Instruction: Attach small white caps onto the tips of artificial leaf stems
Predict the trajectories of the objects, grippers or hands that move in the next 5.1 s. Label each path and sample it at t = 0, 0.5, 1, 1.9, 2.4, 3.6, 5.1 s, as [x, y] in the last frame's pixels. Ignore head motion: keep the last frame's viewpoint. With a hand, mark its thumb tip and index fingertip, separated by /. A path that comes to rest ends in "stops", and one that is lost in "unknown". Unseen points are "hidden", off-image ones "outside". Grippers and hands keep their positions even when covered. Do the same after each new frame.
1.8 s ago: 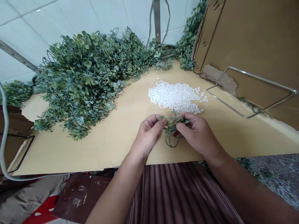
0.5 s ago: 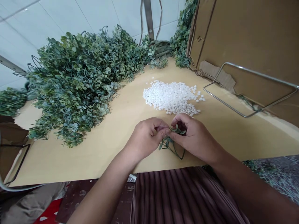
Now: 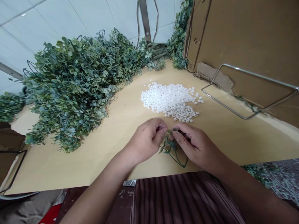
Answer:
green artificial leaf sprig: [171, 146] [169, 142] [171, 141] [172, 144] [169, 138] [176, 148] [179, 145]
left hand: [164, 129]/[167, 134] [155, 112]/[160, 114] [173, 128]/[171, 125] [177, 134]/[171, 132] [156, 130]/[156, 127] [166, 140]/[172, 141] [176, 131]/[174, 127]
right hand: [174, 133]/[173, 140] [176, 131]/[174, 135] [178, 132]/[176, 135] [176, 135]/[175, 139] [174, 132]/[174, 134] [175, 138]/[172, 139] [179, 133]/[175, 134]

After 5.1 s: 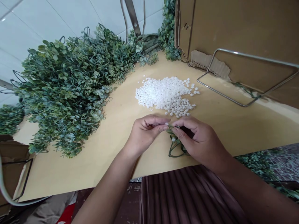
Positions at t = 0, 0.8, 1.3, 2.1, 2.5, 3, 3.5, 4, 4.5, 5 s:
green artificial leaf sprig: [176, 141] [175, 143] [176, 142] [177, 144] [177, 142] [175, 143] [176, 144] [177, 138] [175, 140] [170, 152]
small white cap: [167, 124] [167, 127] [168, 126] [168, 127] [168, 127] [171, 127] [172, 130] [175, 125] [173, 132] hidden
left hand: [172, 127]/[170, 123] [169, 128]/[174, 127] [171, 128]/[174, 127] [175, 131]/[177, 131] [171, 129]/[171, 126] [172, 129]/[174, 127] [176, 131]/[174, 132] [166, 125]/[166, 118] [168, 120]/[165, 120] [168, 136]/[165, 138]
right hand: [175, 128]/[171, 130] [177, 129]/[174, 134] [177, 129]/[175, 134] [177, 130]/[175, 136] [176, 130]/[170, 131] [174, 130]/[174, 134] [176, 131]/[177, 136] [178, 127]/[178, 128] [178, 133]/[176, 134] [174, 137]/[174, 140]

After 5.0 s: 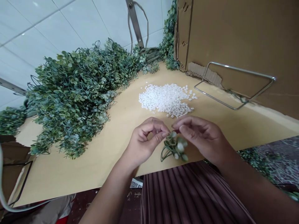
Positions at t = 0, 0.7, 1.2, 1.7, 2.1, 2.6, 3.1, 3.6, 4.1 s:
left hand: [171, 132]/[169, 134] [159, 114]/[162, 114] [160, 110]/[158, 112] [172, 126]/[167, 125] [171, 127]/[166, 125] [172, 128]/[168, 125] [175, 130]/[169, 128] [174, 129]/[170, 127] [176, 130]/[170, 130]
right hand: [177, 132]/[176, 136] [173, 131]/[178, 142] [175, 126]/[182, 138] [174, 130]/[176, 137] [175, 131]/[178, 139] [176, 132]/[181, 140] [176, 132]/[179, 141] stops

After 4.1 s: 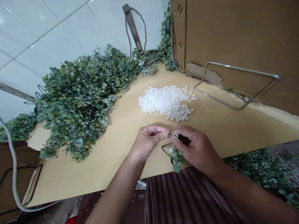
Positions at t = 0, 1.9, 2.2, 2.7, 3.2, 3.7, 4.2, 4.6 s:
green artificial leaf sprig: [150, 71] hidden [144, 83] [154, 145] [156, 162] [157, 157] [163, 152] [164, 155]
left hand: [174, 134]/[169, 133] [165, 130]/[172, 128] [154, 120]/[153, 111] [154, 135]/[153, 132] [158, 140]/[156, 138] [159, 140]/[155, 138] [155, 137]/[155, 139] [158, 137]/[156, 139]

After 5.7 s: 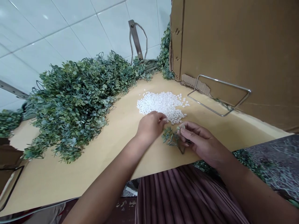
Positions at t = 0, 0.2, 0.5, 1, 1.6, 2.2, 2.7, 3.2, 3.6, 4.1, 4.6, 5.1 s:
small white cap: hidden hidden hidden hidden [163, 127] [165, 129] [166, 130] [166, 130] [166, 131] [167, 132] [172, 124] hidden
left hand: [164, 121]/[166, 122] [163, 121]/[166, 121] [163, 119]/[164, 117] [166, 125]/[165, 124] [169, 129]/[166, 126] [170, 132]/[167, 128] [167, 134]/[170, 133] [171, 132]/[167, 130] [171, 132]/[167, 131] [169, 133]/[169, 132] [166, 140]/[167, 136] [158, 140]/[159, 141]
right hand: [181, 128]/[181, 135] [181, 125]/[185, 135] [178, 128]/[180, 135] [170, 129]/[171, 134] [170, 131]/[171, 136] [172, 132]/[175, 137] [172, 135]/[173, 140] [172, 132]/[172, 137] [172, 132]/[171, 136] [171, 133]/[170, 138] [172, 128]/[172, 130] [177, 131]/[185, 139]

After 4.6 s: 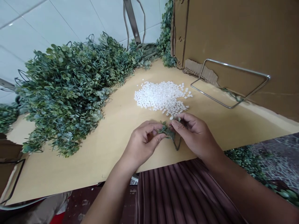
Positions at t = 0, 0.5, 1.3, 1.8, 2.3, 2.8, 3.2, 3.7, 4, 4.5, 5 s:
green artificial leaf sprig: [171, 131] [173, 139] [167, 141] [173, 137] [176, 134] [169, 135] [166, 136] [161, 138] [162, 139] [164, 140] [165, 141]
left hand: [165, 136]/[166, 131] [156, 136]/[157, 136] [154, 141]/[157, 144] [153, 118]/[158, 119] [160, 110]/[165, 110] [162, 118]/[161, 118] [176, 133]/[184, 131] [163, 128]/[160, 124] [164, 129]/[160, 126] stops
right hand: [171, 122]/[171, 124] [177, 126]/[186, 135] [170, 133]/[169, 135] [173, 130]/[170, 130] [176, 126]/[178, 133] [170, 128]/[170, 135] [169, 127]/[168, 133] [166, 127]/[164, 133] [167, 129]/[166, 134] stops

